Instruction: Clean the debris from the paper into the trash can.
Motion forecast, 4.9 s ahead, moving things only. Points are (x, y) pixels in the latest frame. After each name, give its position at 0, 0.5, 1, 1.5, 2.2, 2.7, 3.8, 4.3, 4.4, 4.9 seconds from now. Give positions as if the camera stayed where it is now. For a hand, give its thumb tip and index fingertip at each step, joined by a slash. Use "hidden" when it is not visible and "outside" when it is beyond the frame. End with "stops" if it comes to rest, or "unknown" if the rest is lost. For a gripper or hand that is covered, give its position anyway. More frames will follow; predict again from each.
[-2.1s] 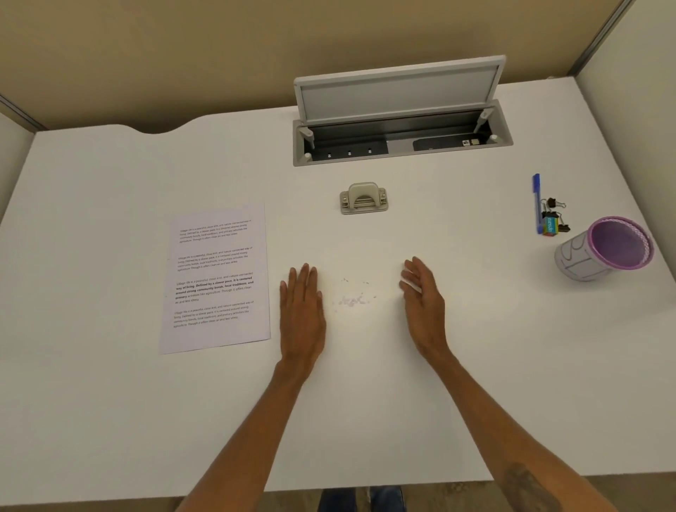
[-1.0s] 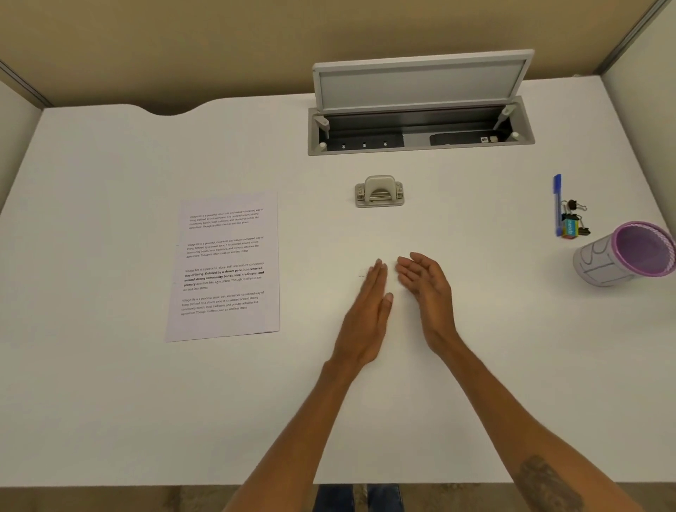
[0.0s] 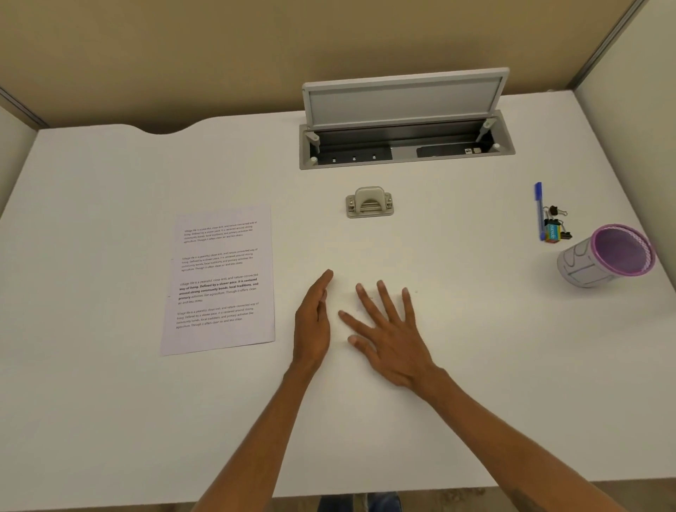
small paper scraps: (364, 301) (368, 296) (368, 296) (368, 296) (368, 297) (367, 298) hidden (359, 291) (362, 288) (420, 263)
left hand: (320, 301)/(328, 275) (332, 314)/(321, 287) stops
right hand: (356, 333)/(347, 305) (402, 314)/(430, 287) (399, 319)/(407, 291) (402, 292)/(401, 276) (368, 292)/(356, 275) (373, 310)/(371, 294) (367, 304)/(356, 304) (379, 299)/(361, 293) (375, 291)/(365, 286) (428, 267)/(430, 259)

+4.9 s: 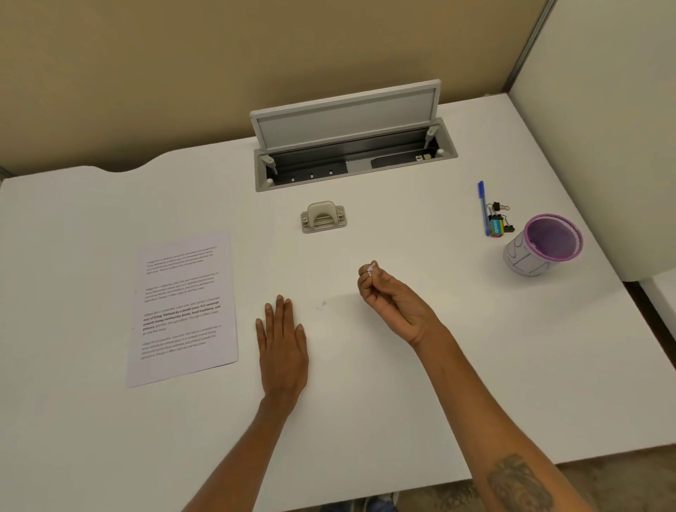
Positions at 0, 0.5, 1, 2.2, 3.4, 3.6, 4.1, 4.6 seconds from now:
small paper scraps: (370, 270) (503, 227) (556, 231) (322, 303) stops
left hand: (294, 329)/(282, 303) (294, 313)/(277, 293) stops
right hand: (369, 273)/(369, 265) (510, 229)/(512, 219) (567, 236)/(560, 228) (561, 233)/(549, 222) (335, 299)/(334, 290) (314, 312)/(318, 293) (344, 284)/(337, 272) (334, 306)/(324, 288)

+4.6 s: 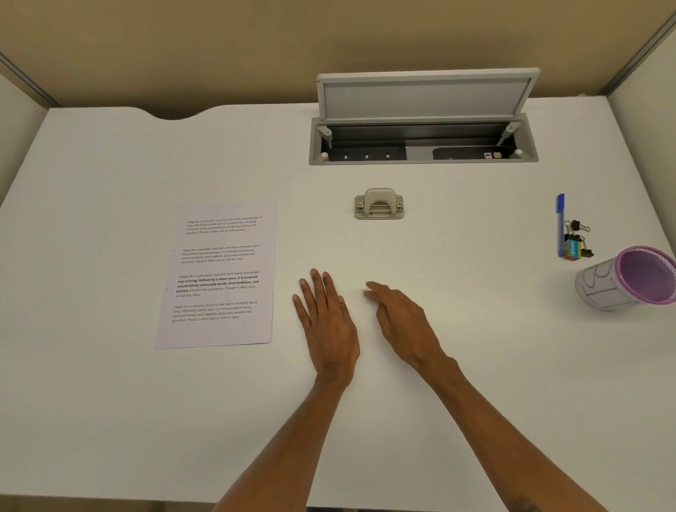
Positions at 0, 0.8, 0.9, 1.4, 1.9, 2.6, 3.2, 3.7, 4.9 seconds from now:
small paper scraps: (368, 298) (368, 298) (370, 296) hidden hidden (459, 268) (558, 275) (636, 281) hidden
right hand: (382, 305)/(373, 283) (381, 299)/(378, 287) (375, 299)/(372, 290) (375, 298)/(368, 295) (382, 305)/(367, 298) (461, 270)/(460, 269) (669, 269)/(660, 266) (664, 268)/(658, 263) (370, 303)/(375, 294)

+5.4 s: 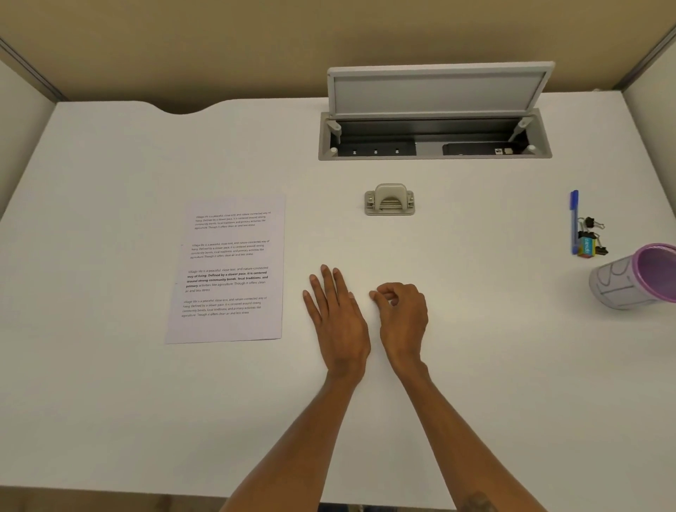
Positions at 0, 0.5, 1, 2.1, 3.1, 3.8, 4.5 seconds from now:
right hand: (378, 292)/(381, 290) (392, 290)/(387, 285) (381, 293)/(383, 291) (414, 293)/(411, 291) (393, 292)/(390, 298) (432, 282)/(422, 277) (589, 248)/(573, 238)

